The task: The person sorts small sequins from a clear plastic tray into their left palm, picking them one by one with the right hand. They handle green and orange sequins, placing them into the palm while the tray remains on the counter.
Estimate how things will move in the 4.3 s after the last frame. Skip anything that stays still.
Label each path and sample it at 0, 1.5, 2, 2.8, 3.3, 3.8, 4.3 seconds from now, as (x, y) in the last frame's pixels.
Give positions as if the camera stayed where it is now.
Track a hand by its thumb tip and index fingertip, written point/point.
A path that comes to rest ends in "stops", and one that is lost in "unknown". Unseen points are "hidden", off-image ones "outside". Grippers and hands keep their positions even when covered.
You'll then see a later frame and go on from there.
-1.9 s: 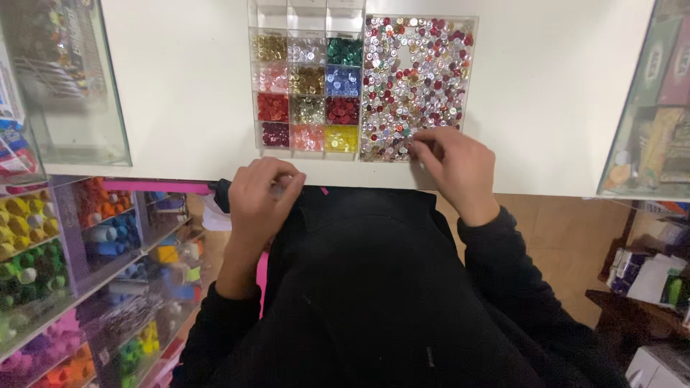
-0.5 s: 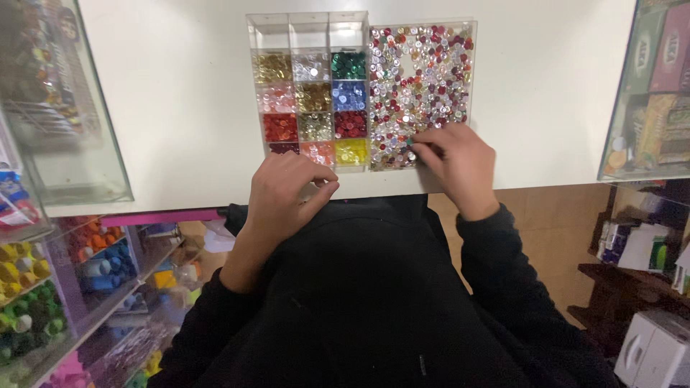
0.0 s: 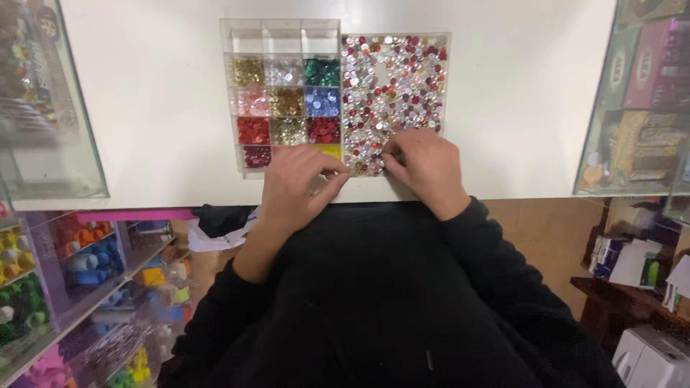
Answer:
left hand: (350, 176)/(346, 173) (284, 95)/(355, 71) (293, 96)/(358, 76) (305, 98)/(365, 81) (306, 102)/(362, 86) stops
right hand: (385, 156)/(392, 154) (407, 178)/(406, 168) (411, 178)/(423, 156) (393, 188)/(399, 162) (388, 191)/(396, 160) (384, 197)/(391, 165) (400, 173)/(397, 159)

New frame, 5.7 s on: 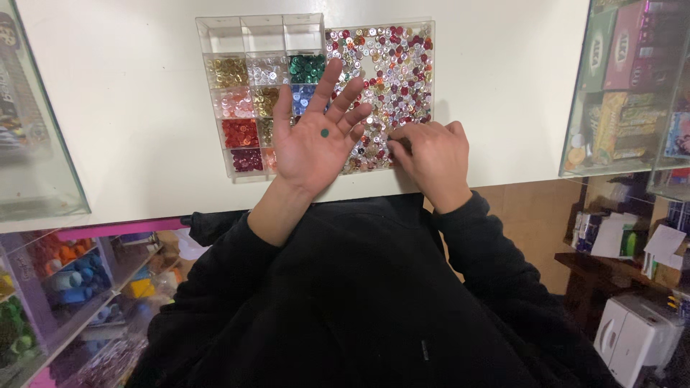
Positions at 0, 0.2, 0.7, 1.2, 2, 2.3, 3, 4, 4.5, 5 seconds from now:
green sequin: (325, 133) (325, 133) (352, 134) (346, 131) (351, 133) (350, 133) (349, 131) (352, 127) (355, 121) (355, 119)
green sequin: hidden hidden (358, 148) (346, 145) (350, 146) (350, 146) (348, 144) (351, 140) (355, 134) (349, 129)
green sequin: hidden hidden hidden hidden hidden hidden (416, 116) (413, 113) (388, 122) (360, 132)
left hand: (285, 89)/(339, 67) (286, 89)/(340, 66) (288, 88)/(370, 62) (280, 90)/(360, 59) (300, 89)/(366, 66) (305, 89)/(366, 67) (308, 88)/(366, 67) (314, 80)/(369, 60) (304, 74)/(370, 51) (294, 79)/(370, 49)
right hand: (391, 140)/(395, 141) (394, 135)/(396, 141) (366, 146)/(366, 146) (443, 141)/(444, 127) (411, 153)/(420, 120) (408, 149)/(428, 109) (395, 163)/(409, 126) (417, 114)/(423, 117) (379, 137)/(386, 130) (424, 122)/(419, 111)

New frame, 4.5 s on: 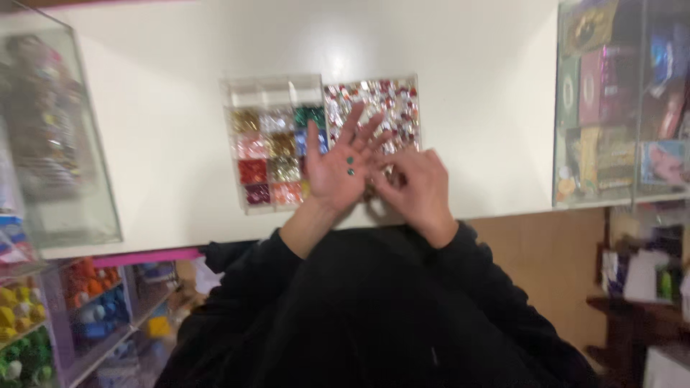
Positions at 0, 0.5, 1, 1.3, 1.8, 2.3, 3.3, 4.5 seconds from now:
green sequin: (349, 161) (350, 159) (340, 165) (332, 167) (321, 161) (339, 148) (312, 150) (288, 161)
green sequin: (350, 172) (346, 169) (339, 176) (330, 177) (317, 170) (336, 160) (311, 161) (288, 171)
green sequin: (380, 161) (355, 170) (348, 177) (339, 179) (326, 174) (346, 161) (321, 163) (297, 171)
green sequin: hidden hidden hidden hidden hidden (370, 155) (315, 157) (291, 168)
left hand: (305, 124)/(360, 104) (298, 128)/(360, 103) (283, 141)/(341, 106) (278, 137)/(334, 105) (272, 125)/(329, 100) (276, 123)/(337, 85) (250, 125)/(309, 86) (222, 141)/(274, 98)
right hand: (370, 174)/(376, 168) (408, 160)/(404, 151) (409, 162)/(408, 157) (402, 153)/(409, 149) (392, 148)/(405, 146) (370, 159)/(382, 153) (427, 162)/(426, 150) (347, 127)/(349, 122)

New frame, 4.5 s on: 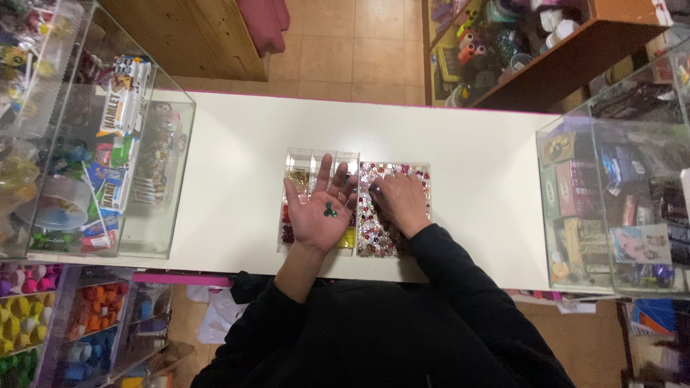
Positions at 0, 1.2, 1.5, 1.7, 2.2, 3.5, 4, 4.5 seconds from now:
green sequin: (329, 205) (337, 201) (332, 196) (334, 195) (336, 194) (339, 193) (347, 186) (333, 190)
green sequin: (327, 212) (334, 207) (331, 204) (332, 204) (334, 203) (337, 201) (346, 193) (330, 197)
green sequin: (334, 213) (341, 208) (337, 205) (339, 204) (341, 203) (344, 202) (341, 201) (338, 200)
green sequin: (330, 210) (338, 205) (334, 201) (336, 200) (338, 199) (340, 199) hidden hidden
left hand: (284, 182)/(329, 157) (297, 174)/(339, 154) (292, 173)/(333, 150) (295, 172)/(335, 150) (298, 169)/(337, 149) (303, 167)/(341, 148) (303, 163)/(348, 139) (286, 171)/(331, 143)
right hand: (374, 194)/(376, 190) (369, 193)/(382, 191) (380, 194)/(387, 193) (382, 187)/(385, 185) (377, 190)/(379, 187) (372, 195)/(379, 188) (354, 188)/(359, 188) (392, 174)/(386, 169)

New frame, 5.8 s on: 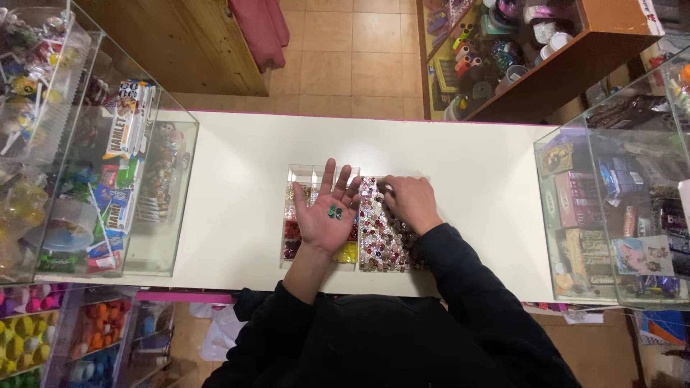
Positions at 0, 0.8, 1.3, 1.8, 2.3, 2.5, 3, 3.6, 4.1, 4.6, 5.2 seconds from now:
left hand: (292, 185)/(332, 163) (292, 185)/(332, 162) (296, 184)/(335, 163) (299, 184)/(336, 164) (295, 187)/(331, 165) (299, 185)/(334, 165) (288, 188)/(323, 169) (270, 192)/(320, 168) (283, 196)/(331, 169) (287, 199)/(332, 173) (289, 198)/(330, 175)
right hand: (387, 192)/(382, 185) (382, 192)/(380, 187) (376, 185)/(381, 184) (369, 183)/(376, 183) (375, 189)/(383, 187) (375, 193)/(382, 191) (373, 198)/(380, 196) (328, 219)/(329, 212) (395, 203)/(390, 196) (422, 252)/(416, 250) (417, 239)/(411, 234)

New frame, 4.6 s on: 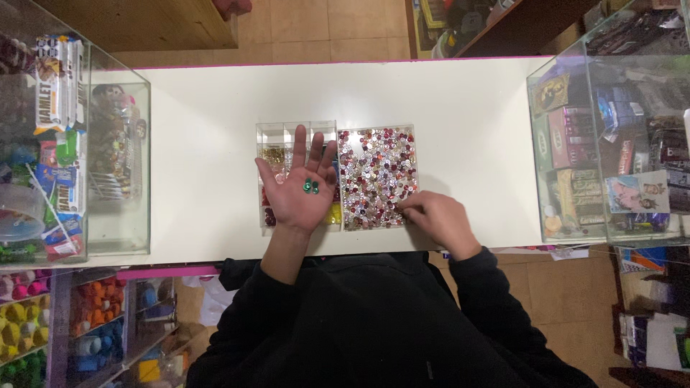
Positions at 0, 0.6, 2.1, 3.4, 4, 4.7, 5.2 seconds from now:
green sequin: hidden hidden hidden (402, 223) (341, 177) (346, 182) (348, 186)
left hand: (254, 163)/(302, 129) (257, 161)/(300, 131) (276, 160)/(314, 135) (291, 157)/(328, 135) (284, 149)/(336, 117) (294, 149)/(345, 124) (299, 152)/(348, 128)
right hand: (406, 207)/(399, 205) (400, 195)/(394, 189) (402, 225)/(401, 220) (401, 228)/(404, 221) (344, 179)/(344, 171) (423, 221)/(421, 225) (410, 230)/(412, 224)

